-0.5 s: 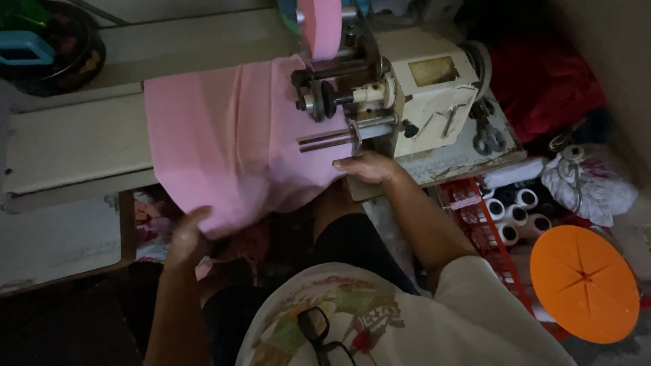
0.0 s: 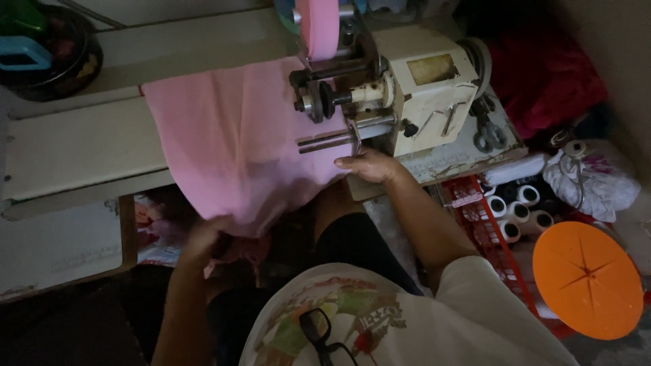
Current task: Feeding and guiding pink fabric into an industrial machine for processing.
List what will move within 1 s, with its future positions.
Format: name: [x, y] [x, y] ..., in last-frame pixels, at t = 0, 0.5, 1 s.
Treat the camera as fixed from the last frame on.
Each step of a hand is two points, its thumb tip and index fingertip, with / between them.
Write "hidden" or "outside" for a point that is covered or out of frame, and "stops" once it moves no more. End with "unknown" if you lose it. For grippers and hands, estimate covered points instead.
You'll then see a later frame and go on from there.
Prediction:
left hand: [247, 220]/[240, 214] [227, 210]/[222, 202] [263, 233]/[255, 224]

